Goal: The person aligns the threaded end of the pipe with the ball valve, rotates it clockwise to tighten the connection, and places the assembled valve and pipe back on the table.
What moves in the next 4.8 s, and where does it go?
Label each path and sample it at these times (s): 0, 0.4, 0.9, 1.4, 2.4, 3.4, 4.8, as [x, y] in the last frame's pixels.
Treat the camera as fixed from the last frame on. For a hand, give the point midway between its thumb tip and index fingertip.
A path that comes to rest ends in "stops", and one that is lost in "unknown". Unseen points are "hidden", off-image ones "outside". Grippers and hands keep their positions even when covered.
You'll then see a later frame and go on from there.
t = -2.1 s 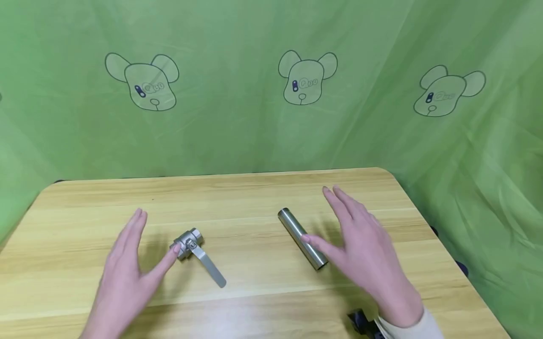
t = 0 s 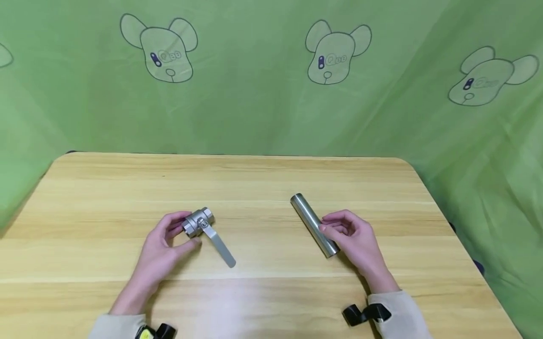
steel ball valve with lever handle: [201, 224] [202, 225] [203, 228] [204, 228] [226, 233] stops
threaded steel pipe: [315, 225] [313, 225] [309, 223] [305, 220] [292, 219] [280, 224] [280, 223]
left hand: [210, 226] [212, 228] [213, 227] [216, 226] [239, 232] [246, 234] [241, 229]
right hand: [333, 222] [330, 236] [329, 235] [329, 228] [327, 213] [318, 210] [319, 213]

